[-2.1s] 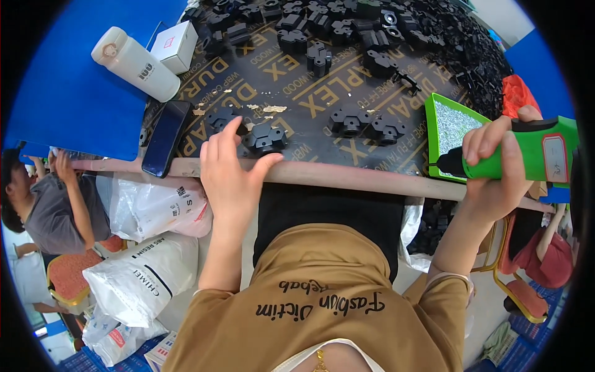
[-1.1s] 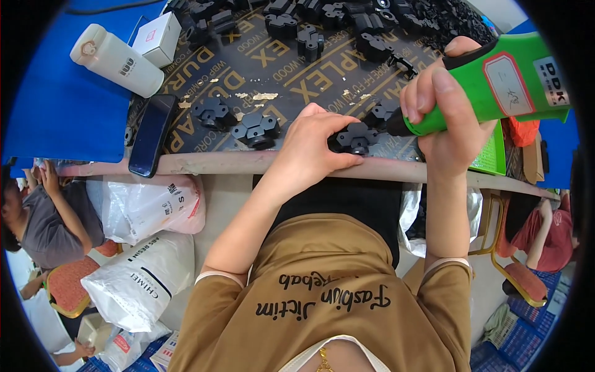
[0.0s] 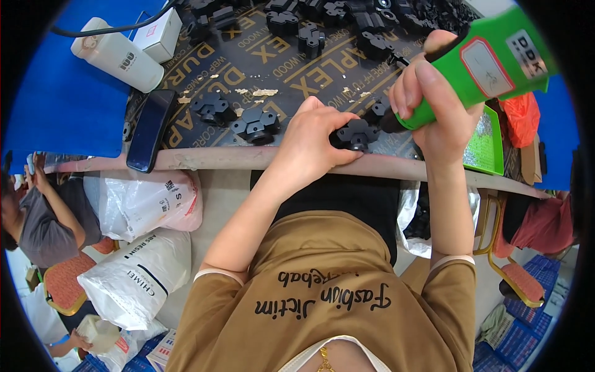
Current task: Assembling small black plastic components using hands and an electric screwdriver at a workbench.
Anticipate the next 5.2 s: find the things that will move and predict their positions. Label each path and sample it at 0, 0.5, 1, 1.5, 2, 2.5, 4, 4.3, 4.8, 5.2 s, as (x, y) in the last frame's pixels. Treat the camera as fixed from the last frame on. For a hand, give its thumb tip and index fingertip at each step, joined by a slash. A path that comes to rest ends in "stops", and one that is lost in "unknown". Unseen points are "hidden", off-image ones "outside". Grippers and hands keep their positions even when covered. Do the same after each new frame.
green electric screwdriver: (474, 73) (466, 65) (450, 65) (449, 61) (518, 111) (515, 123) (500, 111) (508, 118) (490, 94) (489, 94)
assembled black plastic component: (355, 135) (354, 138) (352, 140) (354, 139) (334, 127) (321, 124) stops
assembled black plastic component: (378, 110) (378, 110) (378, 110) (378, 110) (378, 110) (393, 137) (389, 142) (394, 143) stops
left hand: (353, 155)/(355, 120) (354, 153)/(354, 125) (357, 153)/(354, 129) (357, 153)/(353, 131) (324, 143)/(335, 103) (393, 149)/(399, 116) (393, 161)/(397, 128) (392, 160)/(397, 128) (391, 159)/(395, 134) (394, 160)/(393, 135)
right hand: (424, 66)/(421, 37) (405, 58)/(399, 13) (368, 70)/(373, 32) (370, 65)/(371, 31) (523, 95)/(514, 56) (520, 109)/(517, 71) (480, 107)/(476, 80) (512, 115)/(501, 61) (444, 99)/(446, 57) (441, 103)/(446, 69)

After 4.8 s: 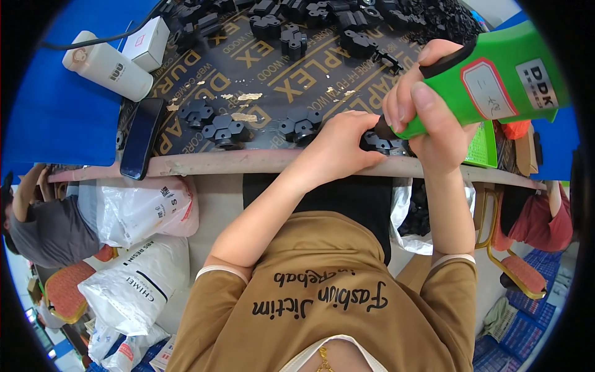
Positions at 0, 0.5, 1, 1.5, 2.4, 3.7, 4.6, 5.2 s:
green electric screwdriver: (479, 86) (475, 85) (478, 92) (442, 12) (219, 8) stops
assembled black plastic component: (381, 142) (382, 142) (379, 142) (376, 138) (466, 210) hidden hidden hidden
black plastic housing: (294, 42) (294, 42) (294, 42) (294, 42) (294, 42) (256, 84) (355, 125) (366, 139)
black two-pronged clip: (388, 61) (388, 61) (388, 61) (388, 61) (388, 61) (386, 65) (401, 138) (386, 145)
left hand: (379, 157)/(382, 131) (382, 157)/(380, 132) (381, 157)/(383, 130) (316, 179)/(298, 122) (426, 260)/(433, 229) (275, 106)/(269, 57) (346, 145)/(368, 97) (350, 147)/(390, 122)
right hand: (422, 92)/(423, 49) (419, 95)/(424, 60) (436, 87)/(435, 49) (456, 77)/(468, 41) (461, 211)/(473, 199) (397, 59)/(394, 48) (412, 139)/(399, 129) (383, 147)/(393, 151)

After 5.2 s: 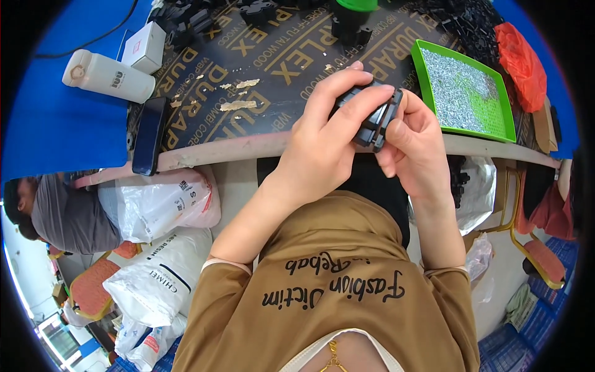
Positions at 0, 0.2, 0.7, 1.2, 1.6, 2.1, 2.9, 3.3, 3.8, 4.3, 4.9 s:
black plastic housing: (364, 113) (368, 129) (356, 131) (230, 100) (220, 89) stops
black plastic housing: (351, 33) (351, 33) (351, 33) (351, 33) (373, 48) (367, 105) (358, 105) (357, 113) (364, 130) (350, 131) (254, 111)
black two-pronged clip: hidden hidden hidden hidden hidden (429, 15) (418, 100) (402, 114) (392, 129) hidden hidden
left hand: (351, 125)/(387, 93) (357, 146)/(383, 104) (334, 139)/(330, 87) (235, 115)/(227, 89) (253, 123)/(244, 106) (374, 133)/(370, 89) (369, 143)/(367, 83) (367, 149)/(369, 90) (372, 162)/(376, 111) (352, 143)/(350, 105) (275, 130)/(274, 109)
right hand: (383, 121)/(397, 125) (373, 141)/(382, 98) (337, 147)/(349, 103) (384, 65)/(382, 35) (374, 62)/(369, 44) (433, 26)/(425, 15) (430, 77)/(404, 69) (406, 103)/(391, 86) (391, 134)/(384, 106) (361, 138)/(351, 106) (361, 9)/outside

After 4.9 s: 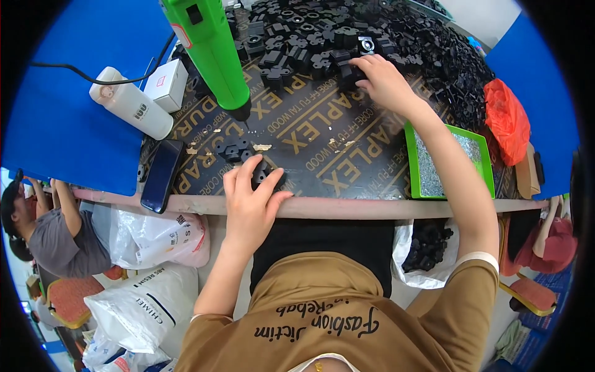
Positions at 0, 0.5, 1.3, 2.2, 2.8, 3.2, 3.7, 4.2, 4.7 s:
black plastic housing: (351, 73) (363, 194) (347, 182) (336, 188) (340, 192) (341, 196) (339, 200) (347, 206) (342, 220)
black two-pronged clip: hidden hidden (431, 71) (363, 200) (386, 203) (371, 206) (368, 214) hidden hidden
left hand: (279, 192)/(280, 174) (366, 216)/(363, 161) (328, 169)/(347, 151) (310, 167)/(340, 154) (322, 182)/(339, 154) (330, 197)/(338, 157) (336, 200)/(343, 164) (344, 207)/(352, 172) (344, 234)/(354, 195)
right hand: (363, 81)/(354, 60) (378, 194)/(364, 164) (436, 76)/(428, 69) (373, 199)/(365, 182) (385, 205)/(386, 181) (370, 206)/(372, 179) (359, 228)/(364, 190) (359, 226)/(363, 166) (347, 241)/(346, 180)

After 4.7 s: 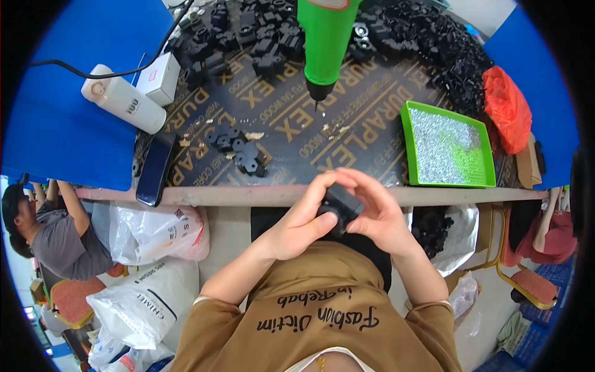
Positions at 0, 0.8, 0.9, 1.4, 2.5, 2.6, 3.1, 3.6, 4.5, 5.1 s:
black plastic housing: (339, 208) (272, 144) stops
black plastic housing: (362, 48) (366, 76) (368, 135) (373, 191) (347, 176) (338, 173) (330, 167) (338, 181) (339, 189) (344, 188)
black two-pronged clip: hidden hidden hidden (452, 80) (391, 194) (375, 198) (390, 196) (374, 194) (366, 206) hidden
left hand: (341, 223)/(352, 183) (323, 167)/(323, 143) (328, 158)/(341, 144) (359, 201)/(372, 162) (317, 162)/(347, 146) (305, 155)/(344, 144) (293, 154)/(332, 137) (324, 169)/(347, 152) (334, 182)/(346, 163) (340, 187)/(352, 166)
right hand: (344, 230)/(343, 167) (376, 80)/(366, 75) (382, 137)/(365, 114) (454, 76)/(450, 70) (406, 196)/(402, 178) (386, 204)/(392, 186) (377, 206)/(374, 187) (375, 201)/(373, 169) (364, 214)/(373, 172) (355, 198)/(345, 157)

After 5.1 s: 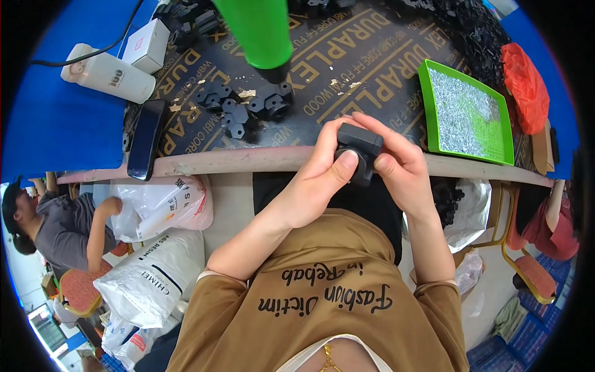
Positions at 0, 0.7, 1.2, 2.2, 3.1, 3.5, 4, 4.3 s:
black plastic housing: (215, 97) (215, 97) (215, 97) (219, 119) (334, 95) (336, 104) (335, 100) hidden
black plastic housing: (235, 120) (235, 120) (235, 120) (255, 128) (328, 132) (333, 134) (330, 129) (343, 128)
black plastic housing: (271, 102) (279, 98) (381, 103) (354, 88) (360, 84) (368, 103) stops
black plastic housing: (358, 153) (371, 130) (380, 134) stops
left hand: (352, 150)/(365, 127) (277, 114)/(273, 77) (370, 108)/(383, 87) (221, 134)/(225, 97) (340, 164)/(340, 85) (348, 166)/(338, 89) (341, 160)/(328, 84) (341, 138)/(348, 85)
right hand: (369, 164)/(358, 117) (381, 142)/(379, 119) (395, 145)/(390, 119) (296, 144)/(265, 112) (378, 80)/(353, 64) (374, 114)/(369, 88) (463, 114)/(462, 99) (458, 133)/(455, 126)

